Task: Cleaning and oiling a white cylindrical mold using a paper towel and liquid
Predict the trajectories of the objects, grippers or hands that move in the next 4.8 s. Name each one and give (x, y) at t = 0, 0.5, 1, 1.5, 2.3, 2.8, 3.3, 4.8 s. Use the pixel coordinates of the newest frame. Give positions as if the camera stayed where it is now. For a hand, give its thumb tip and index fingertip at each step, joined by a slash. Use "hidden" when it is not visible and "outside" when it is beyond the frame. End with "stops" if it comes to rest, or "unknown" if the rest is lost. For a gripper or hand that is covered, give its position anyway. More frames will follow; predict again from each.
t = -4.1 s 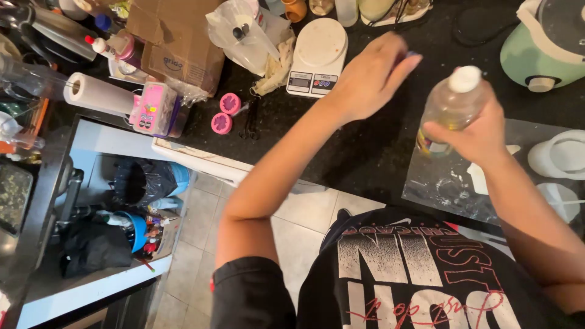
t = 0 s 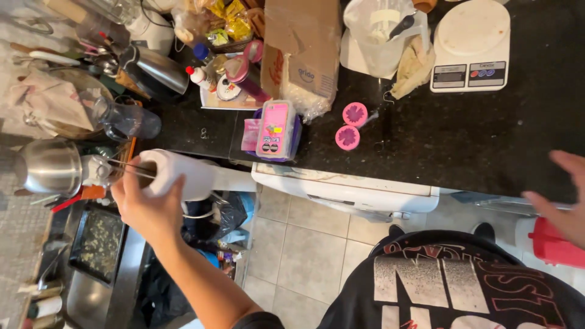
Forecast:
paper towel roll: (178, 175) (468, 170) outside outside (178, 326) (337, 290) (559, 280) (455, 116)
wire paper towel holder: (146, 170) (485, 166) (450, 225) (255, 169) (232, 129) (221, 138) stops
left hand: (181, 179)/(138, 158) (457, 192)/(392, 151) outside outside outside (306, 292)/(282, 247) (523, 255)/(520, 237) (584, 187)/outside
right hand: (529, 194)/(553, 151) (526, 183)/(500, 191) (493, 209)/(476, 222) (265, 184)/(262, 194) (238, 134)/(231, 141) (353, 211)/(344, 223) (571, 229)/(563, 217) outside

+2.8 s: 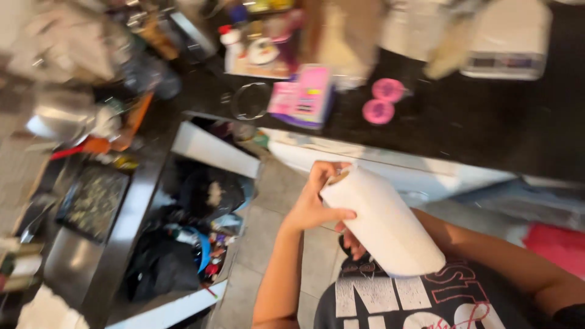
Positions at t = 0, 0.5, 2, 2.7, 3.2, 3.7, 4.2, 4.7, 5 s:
paper towel roll: (382, 221) outside (503, 95) stops
left hand: (353, 217)/(333, 176) (574, 201)/(572, 187) outside (575, 166)/(569, 150) outside outside outside outside outside
right hand: (384, 174)/(372, 186) outside outside outside outside outside outside outside outside

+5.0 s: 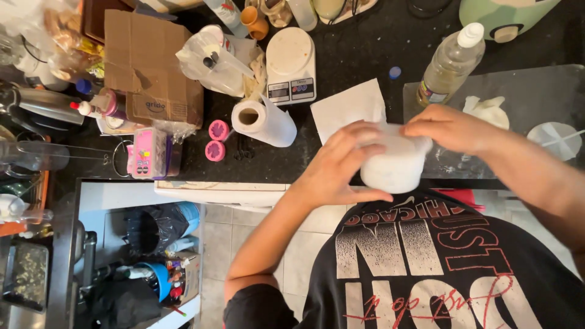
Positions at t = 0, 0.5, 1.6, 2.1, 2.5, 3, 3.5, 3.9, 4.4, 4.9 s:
white cylindrical silicone mold: (395, 159) (381, 155) (393, 144) (369, 77) (357, 88) (380, 119) (378, 112) (385, 125) (382, 120) (379, 121)
left hand: (391, 204)/(383, 147) (363, 179)/(353, 143) (373, 151)/(367, 156) (378, 108)/(365, 99) (349, 112)/(340, 120) (350, 131)/(338, 138) (363, 151)/(354, 128) (336, 142)/(350, 127) (332, 133)/(350, 123) (363, 143)/(356, 120)
right hand: (404, 130)/(406, 149) (427, 176)/(405, 137) (415, 145)/(422, 143) (390, 68)/(399, 63) (372, 114)/(382, 112) (398, 95)/(397, 72) (391, 104)/(411, 71) (410, 134)/(397, 74) (397, 94)/(410, 91) (393, 115)/(386, 76)

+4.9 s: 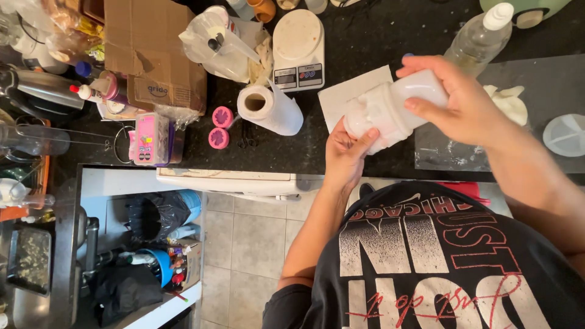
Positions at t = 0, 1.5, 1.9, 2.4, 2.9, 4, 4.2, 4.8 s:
oil bottle with white cap: (476, 43) (476, 43) (476, 43) (471, 48) (471, 54) (465, 38) (453, 45) (443, 54)
paper towel sheet: (346, 95) (335, 113) (320, 111) stops
white cylindrical silicone mold: (393, 110) (399, 111) (400, 112) (369, 125) (366, 129) (364, 120) (359, 122) (364, 120)
left hand: (376, 133)/(368, 109) (367, 155)/(362, 140) (362, 141)/(376, 124) (338, 126)/(367, 113) (334, 129)/(360, 116) (333, 135)/(342, 117) (322, 133)/(351, 106) (326, 131)/(359, 103)
right hand: (409, 104)/(404, 62) (401, 119)/(407, 86) (415, 119)/(436, 84) (444, 78)/(506, 32) (467, 79)/(502, 26) (463, 60)/outside (463, 61)/outside (461, 68)/(433, 12)

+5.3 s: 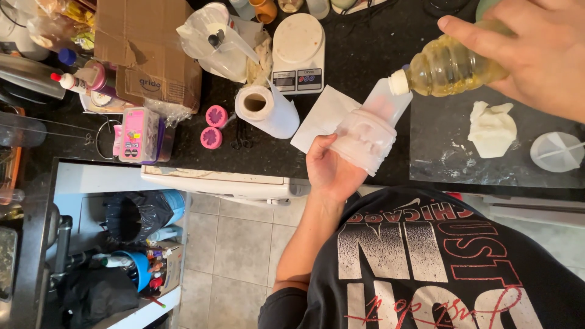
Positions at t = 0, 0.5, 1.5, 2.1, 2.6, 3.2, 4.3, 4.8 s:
oil bottle with white cap: (455, 64) (459, 62) (451, 61) (489, 49) (480, 59) stops
paper towel sheet: (318, 116) (318, 116) (318, 116) (318, 116) (318, 116) (368, 125) (392, 122) (380, 135)
white cylindrical silicone mold: (372, 127) (374, 127) (373, 124) (360, 126) (328, 149) (342, 142) (368, 137) (358, 147)
left hand: (335, 136)/(368, 108) (337, 134)/(353, 124) (380, 152)/(381, 125) (348, 148)/(354, 131) (324, 170)/(326, 140) (339, 168)/(341, 144) (386, 167)/(388, 153) (374, 180)/(384, 164)
right hand: (473, 74)/(447, 20) (488, 71)/(454, 17) (484, 63)/(448, 12) (465, 61)/(497, 18) (458, 99)/(506, 73) (373, 134)/(368, 118) (395, 127)/(399, 119) (389, 143)/(391, 142)

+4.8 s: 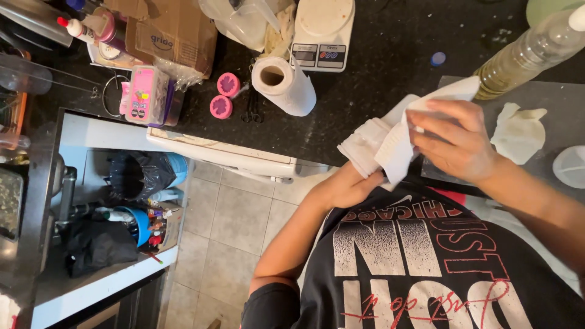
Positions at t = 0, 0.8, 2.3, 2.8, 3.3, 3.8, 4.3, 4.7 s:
paper towel sheet: (411, 133) (446, 141) (515, 134) (469, 156) (448, 192) (428, 190) (511, 176) (514, 182)
white cylindrical silicone mold: (375, 137) (387, 149) (384, 135) (383, 148) (389, 137) (392, 151) (376, 166) (373, 152)
left hand: (386, 174)/(399, 158) (370, 181)/(397, 135) (377, 177)/(385, 177) (348, 173)/(380, 134) (399, 198)/(401, 152) (345, 179)/(385, 134) (347, 172)/(372, 135) (342, 165)/(366, 130)
right hand: (411, 137)/(412, 136) (434, 144)/(447, 134) (507, 92)/(519, 88) (439, 125)/(450, 127) (442, 139)/(433, 149) (422, 163)/(424, 162) (462, 142)/(466, 123) (449, 128)/(454, 118)

